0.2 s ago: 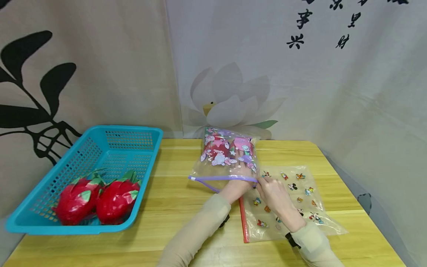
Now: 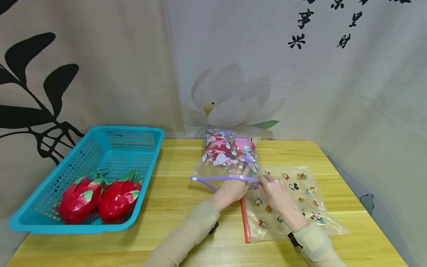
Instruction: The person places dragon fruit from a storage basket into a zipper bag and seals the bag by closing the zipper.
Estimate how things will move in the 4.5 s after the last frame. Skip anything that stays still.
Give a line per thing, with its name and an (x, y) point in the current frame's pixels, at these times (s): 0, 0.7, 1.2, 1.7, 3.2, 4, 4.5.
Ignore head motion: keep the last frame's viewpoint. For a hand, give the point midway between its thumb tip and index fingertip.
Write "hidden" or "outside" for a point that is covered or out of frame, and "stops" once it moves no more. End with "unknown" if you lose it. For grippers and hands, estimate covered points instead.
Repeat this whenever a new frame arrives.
left hand: (248, 175) (195, 179) (186, 175) (185, 176) (183, 178) stops
right hand: (254, 180) (252, 183) (255, 184) (258, 184) (190, 177) (212, 181) (228, 181)

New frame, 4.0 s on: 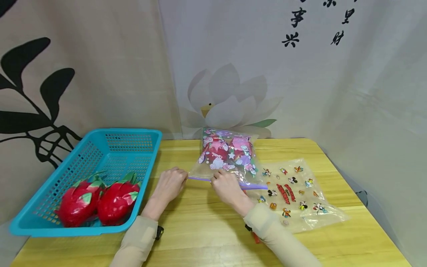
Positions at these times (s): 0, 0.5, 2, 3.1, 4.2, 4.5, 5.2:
floral zipper bag with purple zip: (228, 157) (227, 157) (227, 155) (230, 157) (226, 158) (234, 158) (262, 156)
left hand: (181, 179) (180, 178) (183, 174) (209, 176) (148, 168) stops
right hand: (210, 181) (226, 181) (262, 178) (265, 169) (220, 153) (229, 153) (259, 152)

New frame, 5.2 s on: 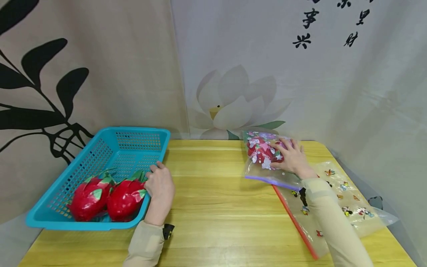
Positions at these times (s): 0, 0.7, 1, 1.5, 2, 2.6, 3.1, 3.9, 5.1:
floral zipper bag with purple zip: (270, 158) (281, 158) (285, 160) stops
cartoon zipper bag with red zip: (334, 205) (334, 205) (339, 208) (339, 208) (300, 219) (247, 213) (217, 162) (212, 168) (213, 161)
left hand: (156, 166) (156, 165) (156, 165) (156, 165) (156, 165) (156, 165) (157, 166) (157, 169) (197, 171)
right hand: (267, 154) (283, 169) (288, 199) (289, 204) (263, 214) (226, 178) (219, 143) (210, 157) (214, 162)

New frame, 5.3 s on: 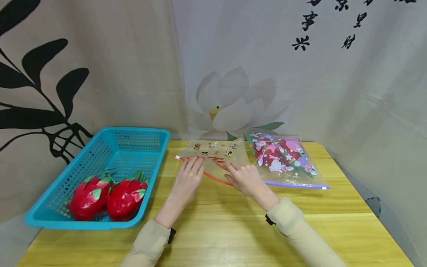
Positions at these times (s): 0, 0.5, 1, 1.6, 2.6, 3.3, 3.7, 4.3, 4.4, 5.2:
red dragon fruit: (126, 199) (126, 199) (126, 199) (126, 199) (131, 196) (128, 191) (126, 179) (141, 175) (148, 176) (188, 189)
left hand: (195, 171) (199, 181) (196, 186) (195, 187) (137, 198) (132, 191) (126, 181) (143, 179) (150, 180) (190, 196)
right hand: (221, 169) (228, 158) (228, 150) (218, 159) (218, 159) (219, 158) stops

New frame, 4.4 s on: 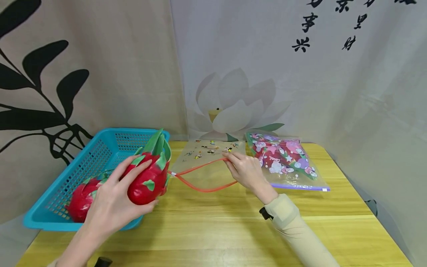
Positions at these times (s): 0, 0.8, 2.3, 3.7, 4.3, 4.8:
cartoon zipper bag with red zip: (207, 162) (216, 158) (209, 159) (208, 157) (207, 160) (208, 163)
red dragon fruit: (147, 178) (187, 190) (198, 204) (202, 190) (203, 191) (206, 192)
left hand: (149, 182) (189, 198) (199, 213) (204, 193) (207, 198) (210, 198)
right hand: (220, 157) (220, 157) (221, 158) (214, 169) stops

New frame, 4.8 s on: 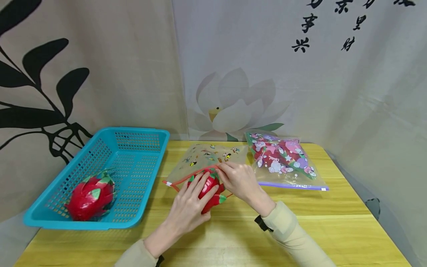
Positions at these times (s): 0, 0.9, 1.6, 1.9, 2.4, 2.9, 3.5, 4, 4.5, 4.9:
red dragon fruit: (206, 191) (204, 188) (202, 185) (201, 184) (201, 185) (199, 186) (198, 190) (197, 187) stops
left hand: (210, 197) (207, 191) (205, 185) (203, 181) (201, 181) (207, 181) (201, 195) (199, 187) stops
right hand: (212, 169) (211, 169) (213, 174) (214, 175) (213, 172) (215, 171) (214, 173) stops

